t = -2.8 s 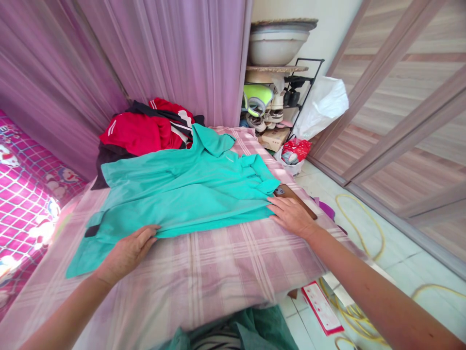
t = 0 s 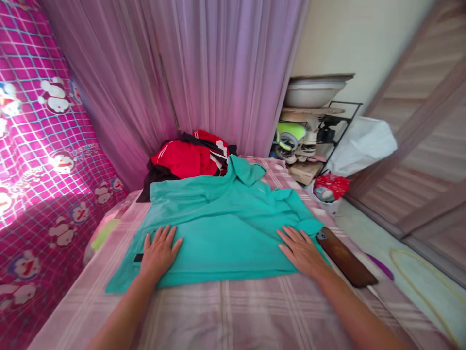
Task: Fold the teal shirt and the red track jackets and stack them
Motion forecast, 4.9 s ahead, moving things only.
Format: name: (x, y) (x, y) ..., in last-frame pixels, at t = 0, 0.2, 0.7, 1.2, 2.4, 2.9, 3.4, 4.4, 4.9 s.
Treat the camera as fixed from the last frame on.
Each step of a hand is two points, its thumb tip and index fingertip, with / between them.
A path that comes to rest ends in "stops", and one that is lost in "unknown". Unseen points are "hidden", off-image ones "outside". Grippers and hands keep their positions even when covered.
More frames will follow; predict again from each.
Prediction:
left hand: (180, 240)/(176, 228) (180, 239)/(175, 227) (181, 238)/(177, 227) (160, 189)/(163, 183) (194, 203)/(193, 194) (198, 210)/(195, 197) (198, 210)/(195, 198) unknown
right hand: (281, 245)/(276, 233) (279, 244)/(275, 232) (279, 243)/(275, 232) (279, 248)/(275, 234) (240, 183)/(249, 174) (251, 151)/(247, 148) (249, 168)/(250, 167) (281, 192)/(283, 188) unknown

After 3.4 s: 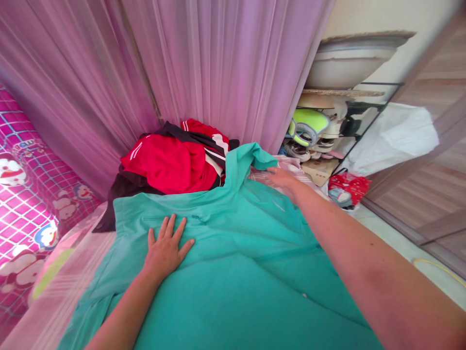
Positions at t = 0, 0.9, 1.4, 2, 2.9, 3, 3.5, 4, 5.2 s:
teal long-sleeved shirt: (222, 260) (225, 253) (224, 253) (223, 252) (223, 253) (225, 254) (225, 255) (223, 255) (228, 284)
right hand: (260, 173)/(261, 171) (308, 209)/(308, 201) unknown

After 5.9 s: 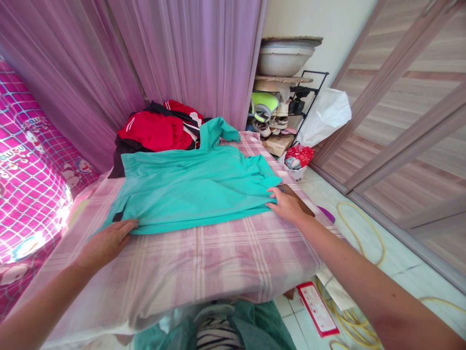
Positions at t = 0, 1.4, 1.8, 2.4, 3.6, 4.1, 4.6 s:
teal long-sleeved shirt: (198, 185) (200, 202) (200, 204) (196, 199) (199, 215) (200, 218) (198, 214)
left hand: (127, 236)/(141, 227) (108, 262)/(132, 246) (129, 214)/(128, 221) (150, 172)/(154, 167) (131, 182)/(131, 185) (134, 185)/(132, 187) (124, 175)/(120, 177)
right hand: (268, 203)/(266, 194) (281, 219)/(280, 222) (258, 184)/(260, 187) (228, 139)/(228, 139) (251, 159)/(254, 163) (252, 174)/(246, 168) (249, 168)/(248, 166)

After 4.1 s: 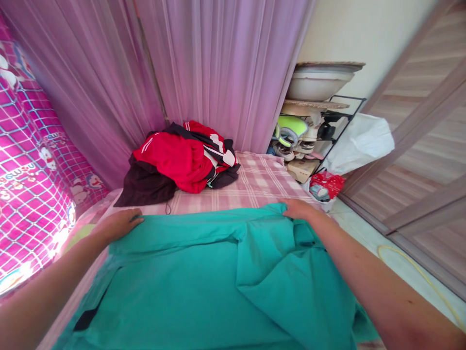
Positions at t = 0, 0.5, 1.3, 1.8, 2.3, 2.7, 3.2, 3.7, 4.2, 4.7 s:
teal long-sleeved shirt: (218, 272) (218, 268) (218, 251) (218, 250) (217, 250) (222, 250) (217, 251) (214, 248) (215, 251) (223, 264)
left hand: (142, 220)/(140, 219) (132, 208)/(128, 208) (157, 223)/(162, 215) (171, 224)/(174, 223) (158, 225)/(165, 226) (182, 211)/(184, 205) (175, 211)/(167, 200) (168, 208)/(151, 202) (195, 229)/(192, 215) (267, 228)/(258, 211)
right hand: (284, 213)/(274, 202) (279, 204)/(277, 201) (231, 230)/(225, 220) (230, 220)/(228, 219) (235, 220)/(228, 223) (216, 205)/(214, 199) (257, 205)/(261, 196) (265, 208)/(267, 200) (314, 245)/(308, 239) (278, 231)/(260, 200)

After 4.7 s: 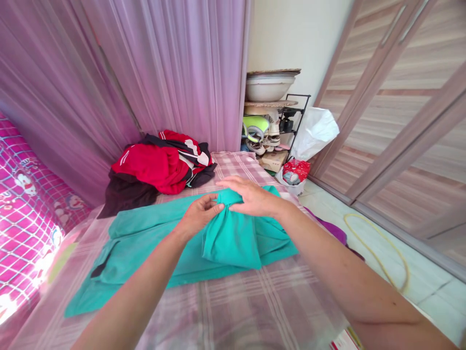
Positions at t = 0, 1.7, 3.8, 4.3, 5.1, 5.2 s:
teal long-sleeved shirt: (193, 238) (202, 237) (206, 236) (203, 237) stops
left hand: (224, 206)/(222, 197) (125, 223)/(118, 216) (192, 235)/(195, 229) (184, 210)/(185, 208) (204, 210)/(211, 205) (204, 213)/(211, 208)
right hand: (232, 207)/(216, 186) (238, 193)/(237, 192) (240, 193)/(235, 190) (232, 189)/(233, 192) (231, 184)/(231, 187) (232, 182)/(232, 184)

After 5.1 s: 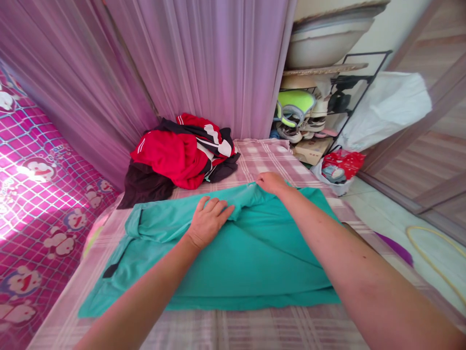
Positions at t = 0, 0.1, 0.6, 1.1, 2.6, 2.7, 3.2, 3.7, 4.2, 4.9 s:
left hand: (223, 215)/(232, 209) (224, 219)/(233, 213) (226, 235)/(237, 223) (242, 259)/(244, 241) (196, 215)/(187, 202) (196, 215)/(187, 202) unknown
right hand: (257, 181)/(257, 183) (260, 178)/(259, 180) (273, 190)/(269, 190) (274, 191)/(268, 184) (247, 194)/(250, 184) (250, 196)/(254, 188) (256, 190)/(260, 180) (252, 224)/(253, 209) (222, 242)/(221, 220) (222, 256)/(222, 237)

